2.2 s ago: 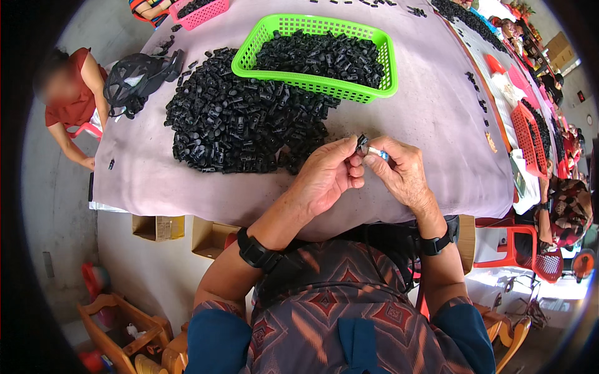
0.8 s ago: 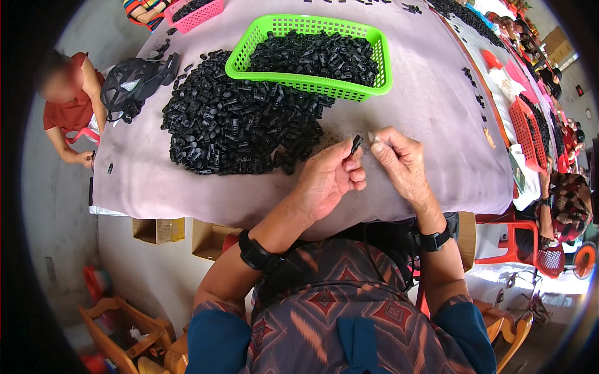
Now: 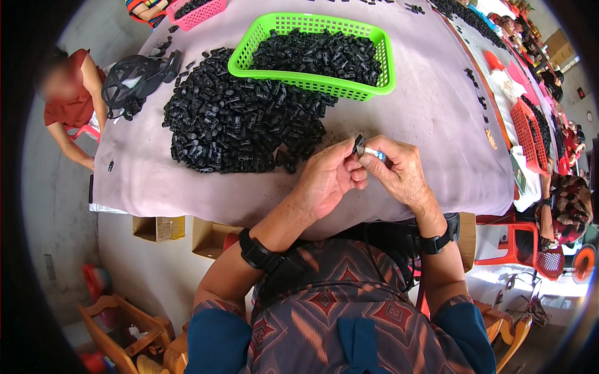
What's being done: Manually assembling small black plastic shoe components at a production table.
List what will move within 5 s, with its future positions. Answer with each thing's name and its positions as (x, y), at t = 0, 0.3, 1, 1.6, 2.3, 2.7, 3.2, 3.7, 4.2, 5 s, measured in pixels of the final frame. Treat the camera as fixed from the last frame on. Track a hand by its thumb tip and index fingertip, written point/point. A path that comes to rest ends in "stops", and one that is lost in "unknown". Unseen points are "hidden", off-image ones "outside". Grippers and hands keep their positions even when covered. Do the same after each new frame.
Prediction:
small trimming knife with white and blue handle: (373, 152) (381, 136) (387, 149) (366, 47) (396, 124) (394, 125) (393, 127) (389, 130) (381, 140) (384, 137)
small black plastic piece: (359, 144) (365, 148) (368, 150) (336, 56) hidden hidden hidden hidden hidden hidden
left hand: (349, 138)/(353, 156) (354, 142)/(356, 163) (360, 148)/(360, 164) (369, 157)/(364, 167) (314, 119)/(316, 116) (319, 138)/(322, 118) (325, 140)/(330, 127) (326, 145)/(330, 127) (351, 151)/(354, 117) (359, 156)/(362, 131)
right hand: (363, 157)/(366, 155) (378, 142)/(382, 142) (367, 151)/(371, 152) (344, 57)/(346, 58) (378, 126)/(379, 132) (377, 128)/(376, 133) (375, 129)/(376, 133) (374, 131)/(375, 135) (363, 143)/(361, 146) (370, 136)/(366, 150)

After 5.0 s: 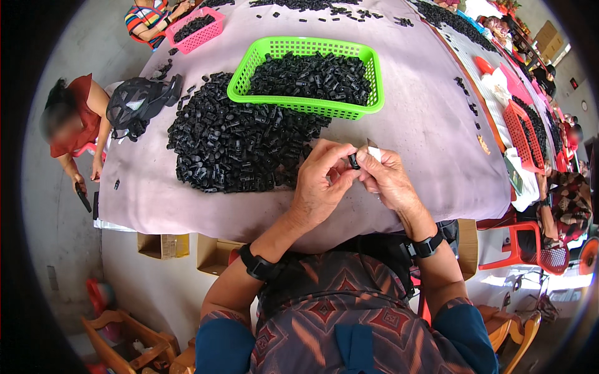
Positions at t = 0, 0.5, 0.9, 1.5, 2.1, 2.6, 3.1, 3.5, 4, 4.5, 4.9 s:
left hand: (352, 173)/(353, 149) (350, 168)/(351, 151) (347, 161)/(351, 151) (347, 163)/(348, 154) (348, 162)/(353, 154) (346, 162)/(353, 153) (347, 162)/(351, 156) (348, 162)/(352, 156) (354, 169)/(354, 157) (350, 165)/(354, 156) (349, 164)/(353, 155)

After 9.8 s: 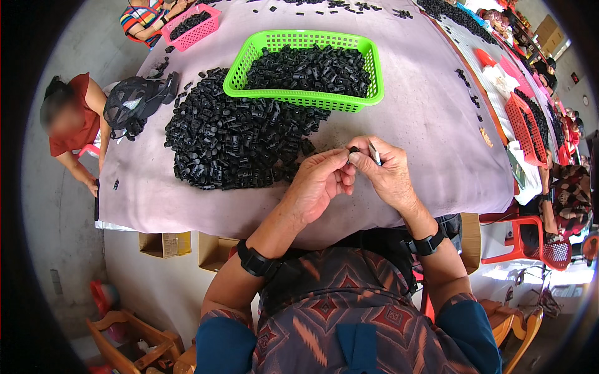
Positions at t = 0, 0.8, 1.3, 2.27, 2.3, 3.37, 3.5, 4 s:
small trimming knife with white and blue handle: (374, 153) (373, 154) (372, 154) (370, 155) (370, 155) (376, 153) (375, 152) (386, 144)
left hand: (343, 153)/(353, 159) (341, 154)/(351, 160) (342, 154)/(351, 161) (341, 152)/(349, 157) (341, 153)/(349, 157) (343, 149)/(345, 166) (344, 148)/(343, 167) (349, 155)/(348, 167)
right hand: (353, 155)/(350, 150) (352, 157)/(349, 153) (353, 156)/(348, 152) (351, 157)/(350, 150) (351, 157)/(351, 150) (355, 156)/(354, 151) (355, 155)/(355, 151) (365, 145)/(367, 143)

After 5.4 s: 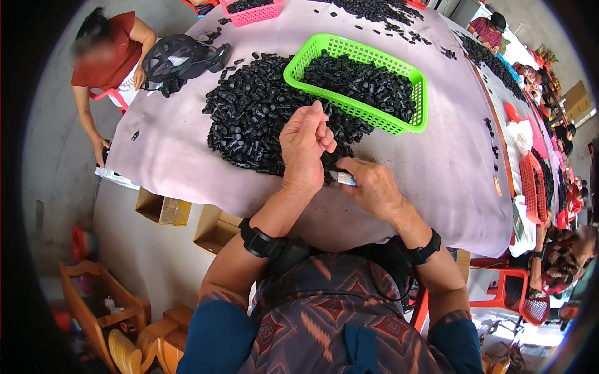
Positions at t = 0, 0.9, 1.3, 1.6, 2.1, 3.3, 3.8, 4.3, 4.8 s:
small trimming knife with white and blue handle: (344, 178) (407, 158) (410, 159) (405, 164) (403, 165) (403, 169) (410, 164) (412, 164) (416, 162)
left hand: (316, 104)/(320, 119) (379, 158)/(384, 161) (382, 166)/(384, 162) (378, 160)/(380, 159) (378, 158)/(382, 156) (378, 159)/(385, 167) (380, 160)/(383, 175) (380, 163)/(386, 169) (380, 161)/(388, 167)
right hand: (344, 184)/(343, 167) (393, 157)/(388, 158) (395, 161)/(390, 157) (390, 169)/(388, 164) (386, 168)/(384, 167) (381, 173)/(382, 163) (391, 164)/(385, 162) (391, 166)/(387, 159) (399, 159)/(389, 158)

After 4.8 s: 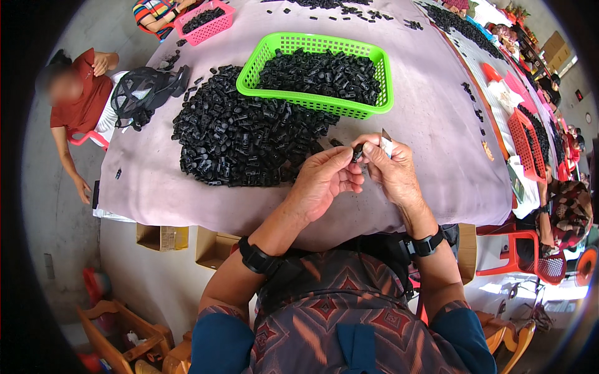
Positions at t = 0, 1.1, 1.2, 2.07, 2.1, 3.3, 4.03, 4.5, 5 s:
small trimming knife with white and blue handle: (387, 145) (384, 148) (383, 147) (396, 136) (397, 135) (382, 146) (369, 163) (379, 154) (378, 157)
small black plastic piece: (358, 151) (358, 153) (358, 153) (372, 146) (372, 145) hidden hidden hidden hidden
left hand: (347, 152)/(357, 156) (352, 157)/(355, 152) (353, 158)/(355, 152) (359, 172)/(357, 165) (360, 172)/(357, 165) (329, 175)/(329, 164) (346, 156)/(351, 146) (344, 154)/(351, 149) (344, 154)/(353, 151)
right hand: (367, 146)/(357, 146) (363, 149)/(360, 149) (363, 151)/(360, 151) (376, 138)/(376, 141) (377, 136)/(377, 139) (364, 146)/(366, 151) (346, 173)/(347, 156) (359, 155)/(354, 151) (358, 160)/(355, 150)

